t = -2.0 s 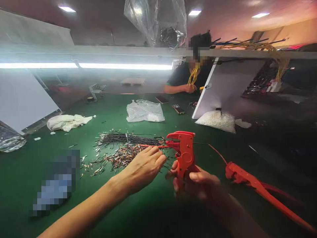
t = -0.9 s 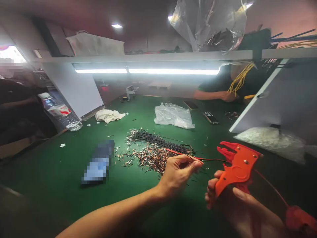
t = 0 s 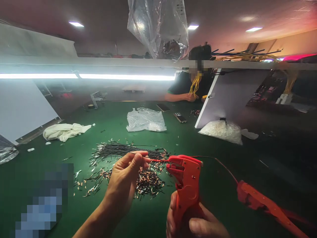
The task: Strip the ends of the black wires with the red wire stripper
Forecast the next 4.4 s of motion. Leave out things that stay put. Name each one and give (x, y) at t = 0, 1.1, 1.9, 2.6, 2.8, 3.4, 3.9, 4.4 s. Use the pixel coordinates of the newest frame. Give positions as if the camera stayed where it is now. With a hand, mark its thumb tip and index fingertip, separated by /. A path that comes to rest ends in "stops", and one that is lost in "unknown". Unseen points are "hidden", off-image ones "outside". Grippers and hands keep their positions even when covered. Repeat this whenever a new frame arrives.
red wire stripper: (188, 188) (190, 194) (188, 195) (188, 190) (187, 185) (192, 186) (191, 188) (192, 191)
thin black wire: (156, 161) (157, 167) (157, 166) (157, 169) (156, 168) (157, 168) (161, 170) (160, 169)
left hand: (142, 155)/(144, 154) (148, 157)/(152, 162) (148, 158)/(152, 164) (151, 159)/(150, 169) (151, 159)/(150, 170) (148, 165)/(143, 188) (152, 174)/(162, 172) (150, 172)/(158, 173)
right hand: (194, 229)/(174, 208) (190, 233)/(175, 219) (191, 228)/(177, 227) (189, 214)/(181, 229) (188, 202)/(184, 221) (191, 202)/(188, 226) (192, 205)/(183, 224) (195, 211)/(180, 227)

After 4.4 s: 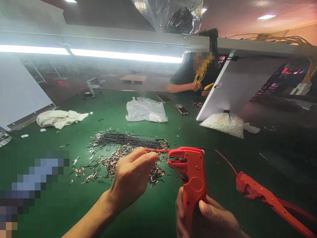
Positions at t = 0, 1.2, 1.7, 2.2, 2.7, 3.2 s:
red wire stripper: (195, 181) (190, 186) (192, 188) (191, 183) (212, 162) (199, 174)
thin black wire: (162, 158) (159, 168) (160, 170) (162, 162) (175, 179) hidden
left hand: (152, 161)/(160, 162) (153, 162)/(154, 176) (153, 163)/(154, 175) (158, 164)/(157, 170) (161, 176)/(168, 181) (178, 194)/(178, 199)
right hand: (198, 201)/(181, 216) (191, 210)/(180, 220) (193, 213)/(181, 220) (197, 208)/(179, 214) (194, 179)/(191, 172) (183, 190)/(181, 185)

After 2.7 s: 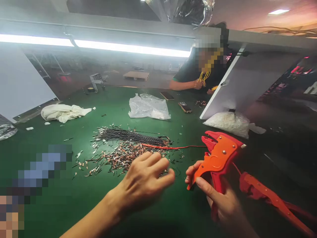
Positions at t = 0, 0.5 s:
red wire stripper: (218, 161) (203, 172)
left hand: (164, 172)/(171, 178) (181, 191)/(181, 195)
right hand: (198, 176)/(195, 169) (186, 187)/(184, 182)

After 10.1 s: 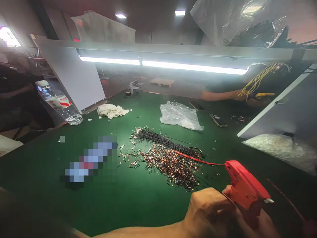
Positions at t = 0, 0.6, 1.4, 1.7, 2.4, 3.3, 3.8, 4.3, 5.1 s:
red wire stripper: hidden (239, 179) (249, 178) (240, 174) (244, 177) (245, 177) (243, 176) (252, 174) (260, 177)
thin black wire: hidden (215, 186) (207, 175) (206, 176) (196, 171) hidden hidden hidden (163, 175)
left hand: (236, 218)/(239, 223) (223, 192)/(221, 199) (208, 172)/(202, 177) (202, 172)/(199, 178) (201, 176)/(202, 180) (218, 210)/(220, 213) (207, 189)/(216, 182) (204, 184)/(210, 184) (198, 179)/(206, 177)

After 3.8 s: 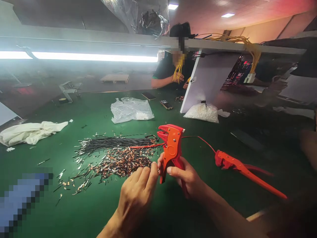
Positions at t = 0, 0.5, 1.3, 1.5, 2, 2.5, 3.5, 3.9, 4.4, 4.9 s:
red wire stripper: (172, 149) (178, 144) (180, 145) (178, 147) (172, 153) (167, 160) (164, 166) stops
thin black wire: hidden hidden (104, 188) (105, 189) (107, 191) (134, 157) (102, 187) stops
left hand: (152, 175)/(158, 164) (147, 172)/(151, 170) (144, 170)/(150, 164) (149, 174)/(153, 171) (148, 175)/(151, 168) (128, 161)/(129, 159) (140, 178)/(148, 172) (140, 181)/(148, 173) (143, 182)/(150, 174) (142, 178)/(149, 170)
right hand: (168, 171)/(161, 163) (172, 161)/(167, 154) (173, 166)/(167, 156) (169, 166)/(166, 157) (163, 170)/(161, 166) (172, 192)/(156, 182) (177, 186)/(162, 197) (177, 182)/(165, 197) (175, 179)/(167, 197) (170, 168)/(166, 193)

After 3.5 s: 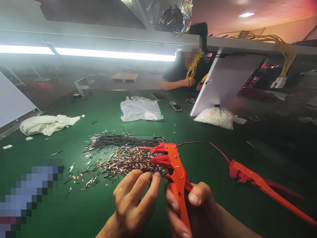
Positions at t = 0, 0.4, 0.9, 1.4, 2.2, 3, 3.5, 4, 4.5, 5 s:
red wire stripper: (177, 173) (179, 172) (179, 173) (178, 171) (180, 156) (188, 159) (184, 163) (178, 172) (188, 163) (185, 163)
thin black wire: (112, 187) (112, 186) (113, 186) (113, 185) (112, 183) (163, 170) (141, 164) (136, 160) (158, 170) (153, 168)
left hand: (150, 182)/(159, 177) (151, 186)/(159, 178) (155, 188)/(162, 179) (151, 182)/(160, 175) (149, 170)/(155, 168) (163, 174)/(163, 189) (144, 157)/(144, 159) (131, 150)/(132, 150) (154, 161)/(151, 170) (161, 170)/(160, 176)
right hand: (192, 198)/(175, 208) (192, 193)/(179, 209) (190, 189)/(181, 209) (183, 175)/(179, 203) (177, 169)/(168, 169) (186, 182)/(169, 177) (182, 188)/(166, 182) (177, 204)/(162, 195) (184, 186)/(167, 176) (184, 184)/(169, 175)

